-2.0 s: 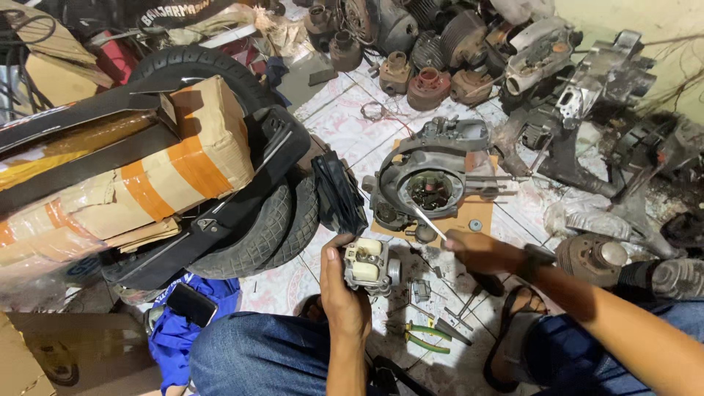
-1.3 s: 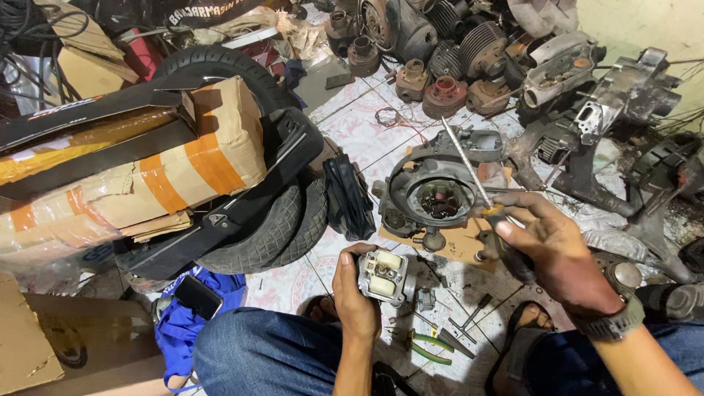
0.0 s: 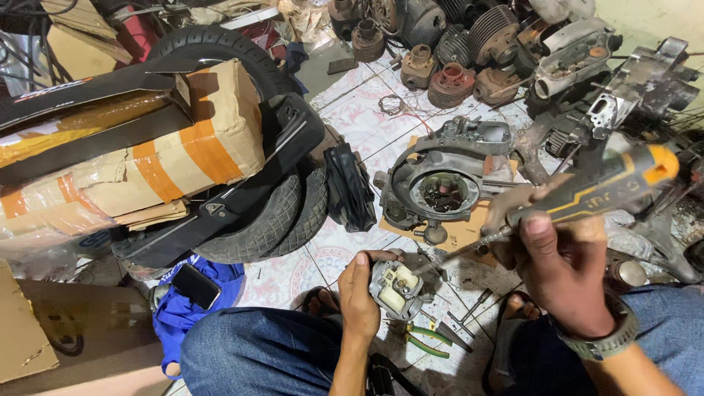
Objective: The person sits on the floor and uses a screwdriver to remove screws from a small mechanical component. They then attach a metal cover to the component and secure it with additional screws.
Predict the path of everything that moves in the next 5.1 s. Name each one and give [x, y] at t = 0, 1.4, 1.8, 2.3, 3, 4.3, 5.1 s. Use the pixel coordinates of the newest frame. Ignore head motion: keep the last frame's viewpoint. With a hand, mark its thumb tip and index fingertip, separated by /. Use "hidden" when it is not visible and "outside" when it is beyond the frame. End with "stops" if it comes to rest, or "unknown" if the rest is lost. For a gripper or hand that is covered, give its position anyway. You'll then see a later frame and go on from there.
small metal carburetor with cream floats: [397, 289] [399, 291] [400, 292] [396, 296] [395, 292] [398, 301] [401, 306]
screwdriver with black and yellow handle: [539, 213] [523, 226] [508, 233] [506, 249] [505, 246] [546, 312] [552, 313]
left hand: [360, 255]/[394, 259] [366, 255]/[398, 261] [366, 256]/[397, 261] [359, 260]/[392, 263] [360, 260]/[391, 265] [364, 268]/[395, 272] [368, 270]/[397, 274]
right hand: [532, 218]/[536, 202] [493, 256]/[482, 229] [491, 259]/[465, 239] [479, 270]/[462, 248] [480, 265]/[464, 248] [475, 302]/[487, 316] [488, 294]/[496, 317]

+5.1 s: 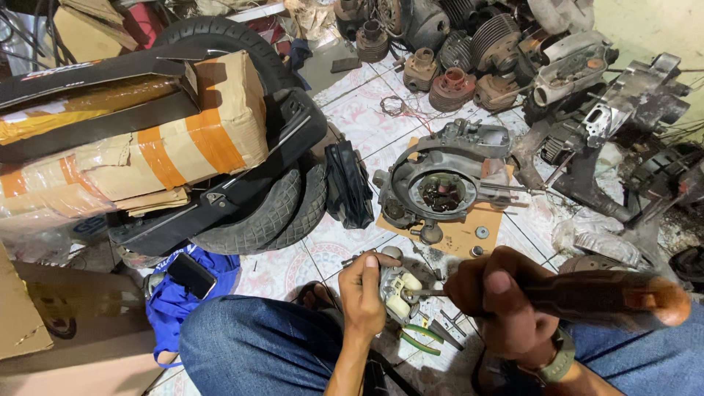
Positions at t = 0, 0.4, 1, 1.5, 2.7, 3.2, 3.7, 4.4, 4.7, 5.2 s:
screwdriver with black and yellow handle: [550, 296] [562, 313] [569, 315] [568, 312] [573, 292] [562, 318] [566, 302] [579, 304] [576, 299] [575, 299]
right hand: [491, 277]/[497, 301] [499, 297]/[502, 313] [509, 297]/[510, 316] [507, 294]/[511, 311] [510, 280]/[512, 302] [505, 297]/[506, 313] [510, 277]/[508, 304] [523, 275]/[514, 302] [522, 264]/[518, 297] [529, 266]/[524, 297]

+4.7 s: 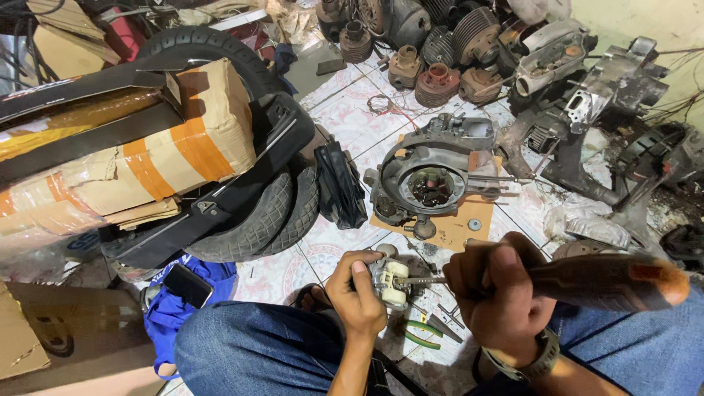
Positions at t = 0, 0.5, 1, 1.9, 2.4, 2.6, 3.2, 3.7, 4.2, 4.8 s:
screwdriver with black and yellow handle: [550, 279] [548, 280] [545, 281] [544, 279] [514, 260] [508, 252] [505, 233] [507, 233] [504, 235] [499, 237]
left hand: [357, 262]/[378, 260] [357, 266]/[376, 262] [356, 265]/[379, 262] [358, 266]/[379, 261] [362, 257]/[385, 256] [362, 256]/[385, 256] [368, 255]/[391, 258] stops
right hand: [497, 250]/[497, 282] [502, 251]/[501, 281] [499, 287]/[485, 291] [504, 265]/[491, 276] [484, 282]/[459, 264] [482, 278]/[459, 248] [488, 261]/[460, 239] [489, 263]/[461, 240] [484, 267]/[455, 249] [468, 264]/[451, 257]

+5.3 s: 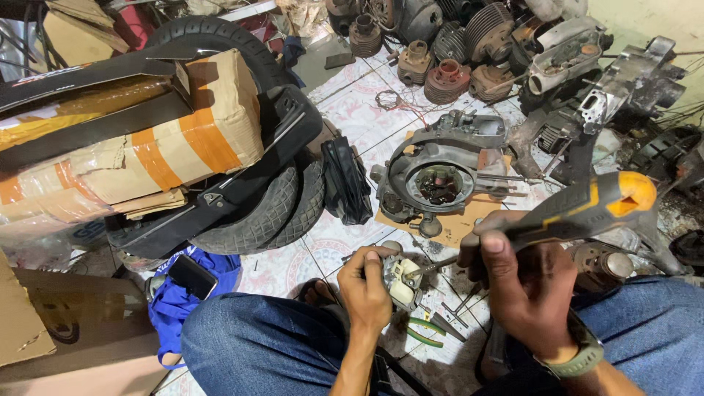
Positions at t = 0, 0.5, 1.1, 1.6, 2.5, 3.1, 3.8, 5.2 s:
screwdriver with black and yellow handle: [526, 229] [516, 222] [520, 224] [518, 221] [519, 221] [518, 221] [523, 215] [528, 211]
right hand: [487, 239]/[478, 232] [479, 246]/[487, 246] [481, 250]/[474, 228] [478, 249]/[469, 242] [481, 252]/[468, 237] [482, 246]/[480, 223] [483, 226]/[475, 236] [512, 229]/[489, 204]

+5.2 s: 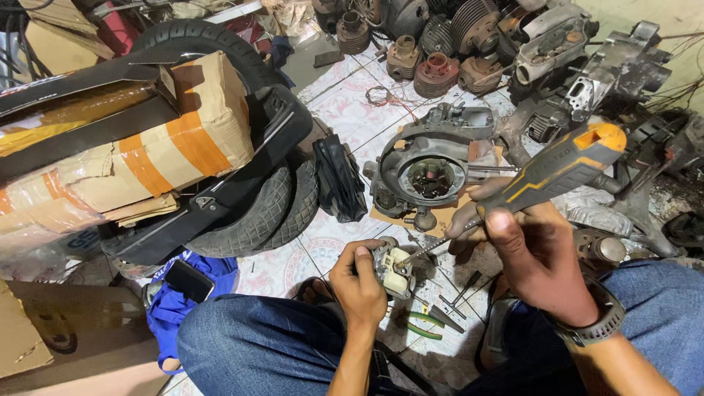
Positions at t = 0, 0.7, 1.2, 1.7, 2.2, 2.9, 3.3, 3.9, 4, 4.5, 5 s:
small metal carburetor with cream floats: [396, 272] [397, 272] [396, 272] [396, 272] [397, 271] [397, 272] [397, 271] [392, 269] [393, 269] [388, 264] [374, 256]
screwdriver with black and yellow handle: [509, 199] [511, 203] [516, 206] [516, 208] [516, 205] [521, 208] [516, 211] [515, 205] [513, 206] [509, 206] [563, 158]
left hand: [362, 249]/[383, 245] [360, 253]/[380, 248] [359, 252]/[379, 248] [358, 253]/[379, 248] [361, 251]/[382, 247] [364, 249]/[384, 247] [362, 252]/[382, 248] [356, 252]/[374, 246] [356, 253]/[374, 247] [353, 255]/[368, 247] [334, 247]/[352, 237]
right hand: [494, 217]/[473, 194] [487, 223]/[469, 219] [487, 220]/[479, 209] [486, 224]/[470, 210] [480, 222]/[472, 212] [494, 223]/[480, 210] [483, 228]/[475, 210] [478, 213]/[465, 211] [477, 214]/[463, 219] [482, 203]/[467, 200] [550, 149]/[543, 161]

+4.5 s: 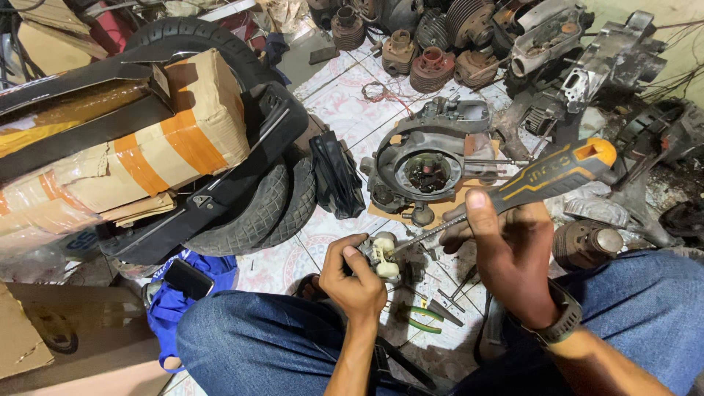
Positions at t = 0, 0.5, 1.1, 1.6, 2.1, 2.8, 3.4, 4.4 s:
small metal carburetor with cream floats: [384, 259] [370, 251] [366, 245] stops
screwdriver with black and yellow handle: [500, 197] [555, 149] [476, 219] [454, 240] stops
small round metal cap: hidden [470, 224] [470, 224] [470, 224] [471, 222] [472, 218] [474, 216] [467, 206]
left hand: [348, 250]/[363, 241] [329, 243]/[348, 232] [328, 233]/[350, 226] [329, 228]/[349, 221] [334, 223]/[353, 220] [333, 228]/[352, 226] stops
right hand: [473, 194]/[459, 192] [542, 140]/[536, 152] [467, 222]/[471, 228] [446, 240]/[458, 236] [464, 213]/[468, 212] [473, 213]/[483, 210] [468, 225]/[480, 208] [455, 213]/[468, 209]

